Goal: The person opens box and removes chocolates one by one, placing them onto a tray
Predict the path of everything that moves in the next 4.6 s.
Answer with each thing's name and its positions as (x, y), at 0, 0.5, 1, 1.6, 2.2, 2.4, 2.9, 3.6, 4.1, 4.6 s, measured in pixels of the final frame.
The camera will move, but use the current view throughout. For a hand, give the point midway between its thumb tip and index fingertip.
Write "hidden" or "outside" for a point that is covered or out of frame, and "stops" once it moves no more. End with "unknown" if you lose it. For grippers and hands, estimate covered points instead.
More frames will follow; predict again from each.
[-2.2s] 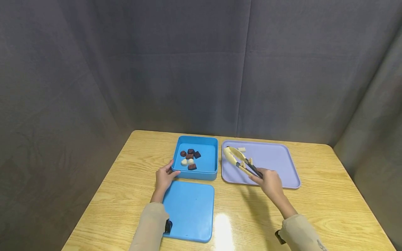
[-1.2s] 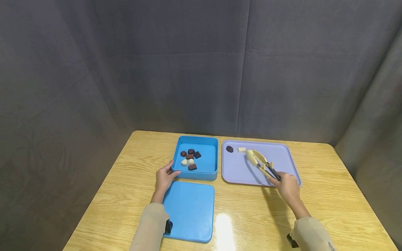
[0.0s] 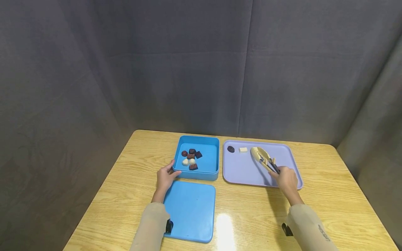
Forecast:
cream and black tongs: (266, 160) (265, 161) (263, 162) (264, 165) (272, 163) (272, 164) (264, 165) (249, 165) (237, 162) (229, 161)
right hand: (269, 170) (268, 169) (269, 173) (271, 173) (279, 173) (280, 174) (275, 175) (261, 173) (250, 169) (242, 167)

